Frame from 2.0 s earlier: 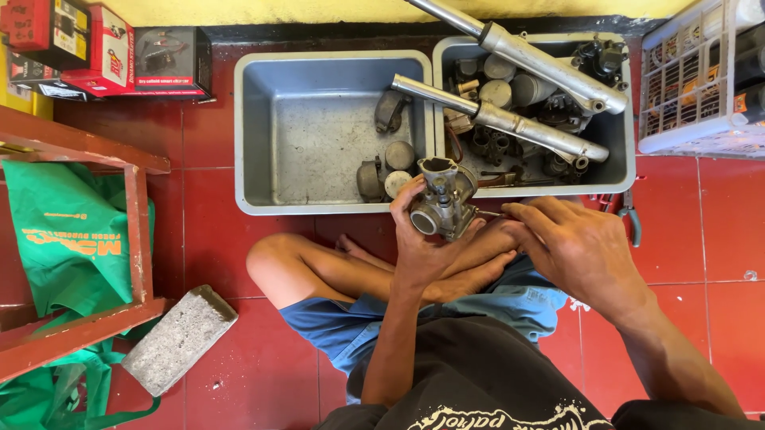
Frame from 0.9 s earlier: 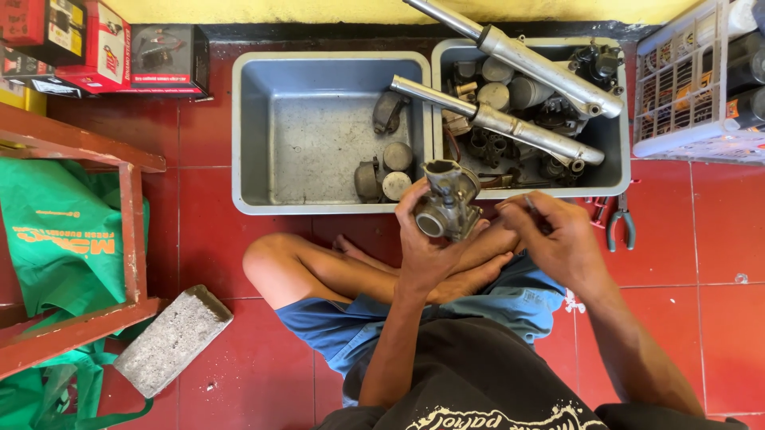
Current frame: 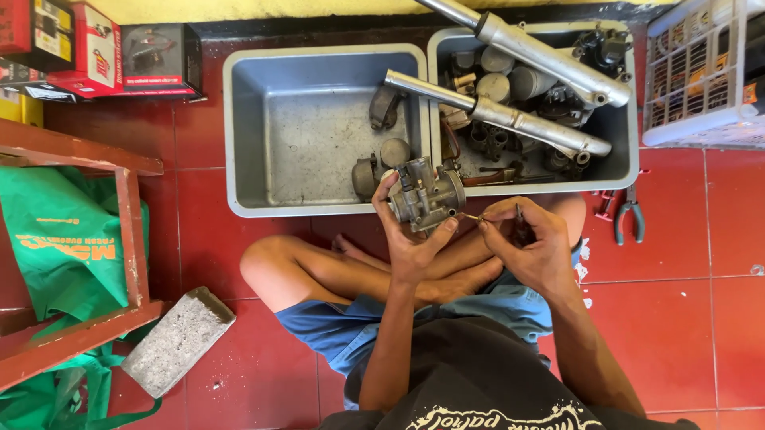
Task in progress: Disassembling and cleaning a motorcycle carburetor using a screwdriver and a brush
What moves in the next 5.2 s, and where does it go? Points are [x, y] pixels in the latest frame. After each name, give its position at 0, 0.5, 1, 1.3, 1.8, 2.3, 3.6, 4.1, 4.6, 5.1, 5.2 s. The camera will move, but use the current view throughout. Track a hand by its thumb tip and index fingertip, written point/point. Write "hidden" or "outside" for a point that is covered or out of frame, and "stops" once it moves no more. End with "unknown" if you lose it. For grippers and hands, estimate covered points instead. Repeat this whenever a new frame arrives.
metal carburetor body: [424, 196] [414, 178] [383, 172] [376, 171] [391, 157] [425, 172] [440, 180] [448, 179] [446, 173] [389, 181] [386, 180]
small red screwdriver: [521, 225] [504, 204] [493, 158] [464, 160] [473, 172] [492, 219] hidden hidden [493, 225] hidden hidden
small brass needle screw: [471, 217] [462, 202] [478, 159] hidden hidden hidden hidden hidden hidden hidden hidden
left hand: [446, 222]/[389, 175] [433, 197]/[395, 159] [414, 175]/[362, 166] [404, 171]/[351, 176] [416, 175]/[366, 154] [409, 206]/[397, 169] [405, 196]/[434, 166] [411, 184]/[441, 159] [410, 179]/[436, 150] [364, 195]/[380, 168] [366, 193]/[378, 163]
right hand: [484, 225]/[489, 223] [473, 204]/[480, 207] [487, 168]/[495, 166] [459, 170]/[462, 170] [447, 174]/[448, 155] [458, 219]/[464, 196] [479, 228]/[467, 209] [592, 195]/[578, 178] [488, 239]/[492, 218] [481, 170]/[481, 161] [471, 171]/[478, 166]

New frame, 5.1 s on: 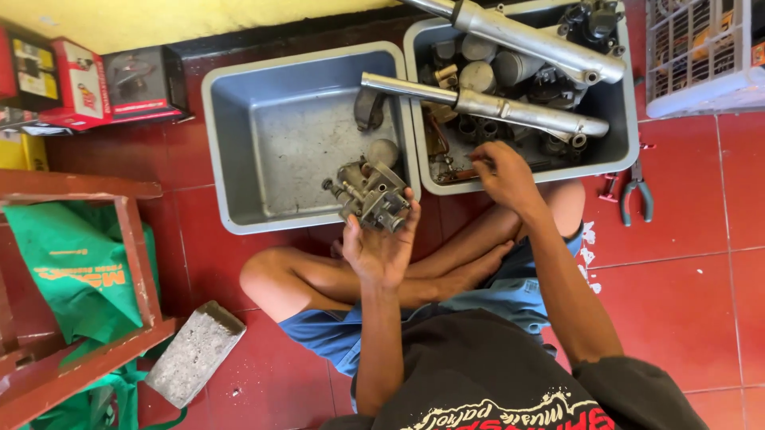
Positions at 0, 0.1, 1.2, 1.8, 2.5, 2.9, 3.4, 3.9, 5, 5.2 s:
metal carburetor body: [373, 196] [370, 195] [372, 178] [404, 180] [400, 180] [399, 184] [395, 191] [411, 179] [412, 211] [407, 219]
paintbrush with orange handle: [464, 174] [464, 174] [478, 158] [530, 187] [499, 299] [533, 270] [511, 298] [516, 331] [562, 291] [564, 289]
left hand: [347, 214]/[363, 183] [348, 213]/[362, 178] [335, 180]/[373, 155] [370, 188]/[403, 157] [372, 186]/[410, 158] [412, 189]/[374, 159] [369, 189]/[397, 151] [392, 192]/[409, 180] [370, 212]/[429, 188] [362, 206]/[417, 208]
right hand: [473, 167]/[473, 158] [465, 168]/[472, 162] [498, 166]/[510, 165] [473, 162]/[482, 176] [439, 226]/[455, 248] [453, 179]/[469, 203] [428, 226]/[449, 237] [430, 214]/[434, 209] [474, 199]/[488, 208] [477, 212]/[488, 222]

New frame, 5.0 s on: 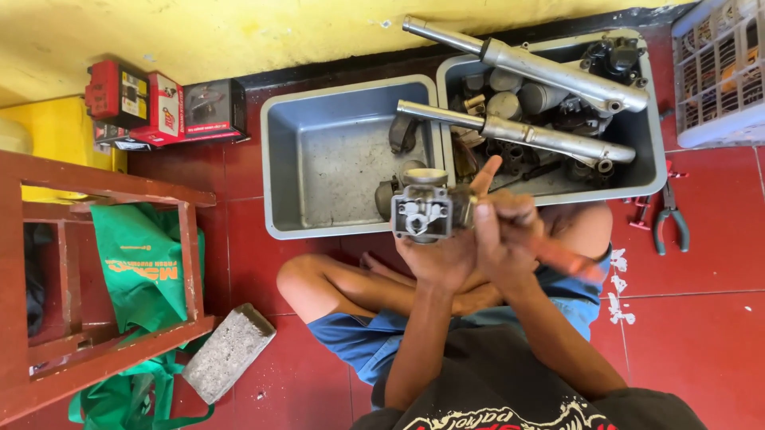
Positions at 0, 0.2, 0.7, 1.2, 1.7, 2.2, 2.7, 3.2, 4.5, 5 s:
metal carburetor body: [423, 208] [418, 215] [421, 213] [422, 218] [415, 221] [425, 214] [412, 212] [426, 220] [435, 235] [449, 238]
paintbrush with orange handle: [532, 241] [536, 237] [524, 257] [522, 229] [521, 255] [499, 224] [528, 232] [570, 199] [470, 203] [495, 155]
left hand: [387, 210]/[437, 186] [380, 204]/[426, 203] [388, 199]/[438, 189] [400, 220]/[439, 215] [403, 203]/[460, 185] [395, 219]/[428, 173] [401, 221]/[404, 204] [432, 229]/[407, 210] [469, 247]/[425, 220] [497, 265]/[426, 227]
right hand: [480, 202]/[494, 210] [484, 214]/[493, 223] [458, 223]/[477, 241] [476, 203]/[474, 207] [462, 232]/[479, 239] [449, 222]/[465, 222] [479, 211]/[499, 229] [528, 185]/[532, 197] [433, 197]/[481, 217] [456, 176]/[474, 189]

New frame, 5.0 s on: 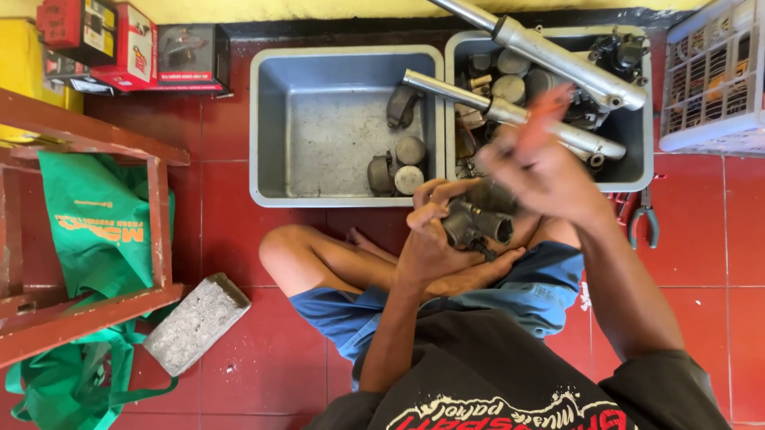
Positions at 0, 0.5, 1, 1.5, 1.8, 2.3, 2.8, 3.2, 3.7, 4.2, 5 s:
metal carburetor body: [476, 223] [420, 181] [345, 147] [392, 148] [407, 147] [430, 158] [424, 161] [415, 151] [400, 139] [398, 137] [444, 193]
small red screwdriver: hidden hidden hidden hidden hidden hidden hidden [481, 200] [468, 180] [461, 163] hidden
paintbrush with orange handle: [528, 141] [486, 208] [537, 136] [532, 146] [524, 141] [519, 147] [525, 158] stops
left hand: [520, 255]/[455, 210] [451, 207]/[383, 154] [347, 144]/[330, 148] [366, 141]/[402, 135] [381, 145]/[425, 140] [399, 154]/[452, 152] [394, 157]/[445, 149] [382, 150]/[412, 116] [358, 137]/[409, 101] [359, 132]/[389, 87] [480, 251]/[455, 152]
right hand: [484, 159]/[500, 174] [440, 207]/[458, 215] [516, 125]/[521, 120] [523, 143]/[529, 144] [515, 142]/[522, 146] [513, 150]/[518, 153] [559, 151]/[557, 123] [499, 219]/[484, 209] [484, 197]/[487, 195] [467, 165]/[473, 209] [485, 203]/[483, 207]

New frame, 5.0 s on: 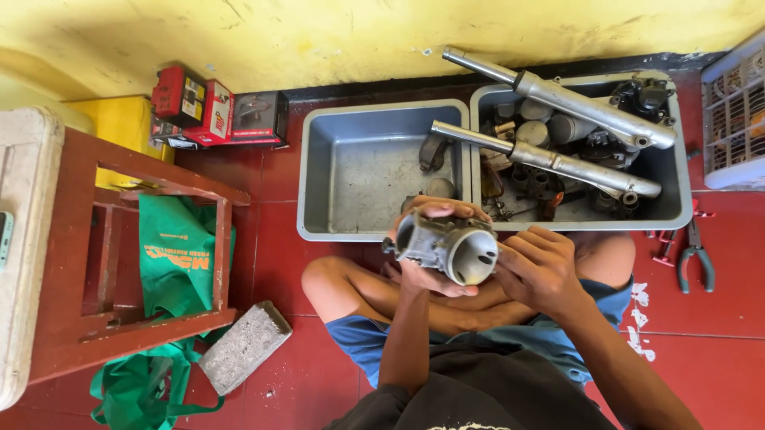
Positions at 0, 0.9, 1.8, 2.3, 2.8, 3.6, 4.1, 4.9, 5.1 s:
metal carburetor body: [445, 242] [430, 247] [426, 190] [443, 190] [435, 181] [431, 190] [412, 196] [407, 211] [415, 218]
small red screwdriver: hidden [498, 276] [527, 181] [548, 179] hidden hidden hidden hidden hidden
paintbrush with orange handle: [551, 204] [551, 204] [531, 193] [522, 188] [518, 207] [538, 215] stops
long black-handled screwdriver: hidden hidden hidden hidden hidden hidden [626, 152] [527, 272] [525, 282]
left hand: [481, 296]/[451, 208] [390, 260]/[386, 206] [426, 199]/[426, 188] [451, 209]/[447, 186] [446, 196]/[444, 176] [440, 205]/[434, 187] [411, 208]/[420, 174] [435, 232]/[414, 192] [446, 247]/[409, 188]
right hand: [487, 252]/[488, 255] [480, 284]/[482, 267] [524, 189]/[525, 180] [550, 185]/[548, 180] [541, 206]/[540, 203] [560, 201]/[566, 206] [606, 168]/[612, 176] [544, 293]/[536, 275] [541, 304]/[534, 288]

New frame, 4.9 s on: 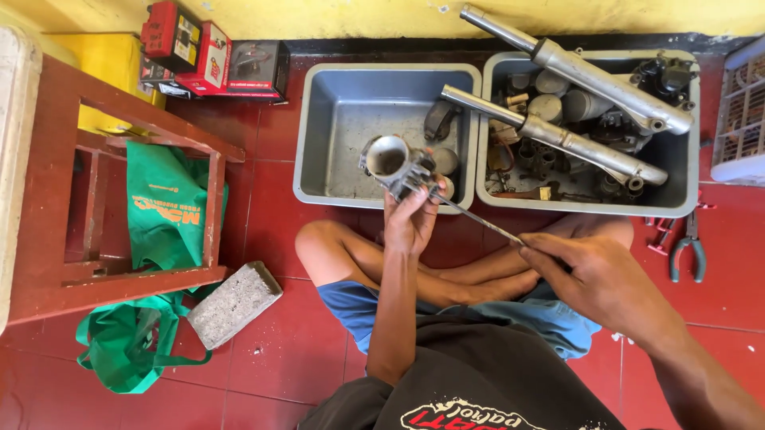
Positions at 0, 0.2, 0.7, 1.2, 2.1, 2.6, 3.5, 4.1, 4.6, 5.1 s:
metal carburetor body: [399, 168] [407, 176] [443, 234] [441, 233] [391, 182] [411, 157] [419, 161] [421, 159] [416, 163] [411, 171]
long black-handled screwdriver: [514, 239] [510, 250] [501, 287] [502, 279] [526, 249] [507, 263] [514, 249] [504, 238] [515, 233] [530, 239]
left hand: [426, 192]/[409, 150] [436, 209]/[404, 145] [467, 279]/[450, 200] [467, 268]/[451, 198] [417, 203]/[403, 172] [416, 175]/[426, 152] [420, 175]/[427, 141] [429, 176]/[435, 149] [424, 179]/[432, 156] [425, 188]/[417, 157]
right hand: [529, 258]/[523, 241] [524, 271]/[519, 255] [507, 295]/[487, 288] [506, 295]/[496, 272] [562, 297]/[550, 247] [531, 340]/[554, 317] [523, 309]/[580, 284] [511, 274]/[568, 267] [535, 257]/[569, 241] [558, 260]/[575, 246]

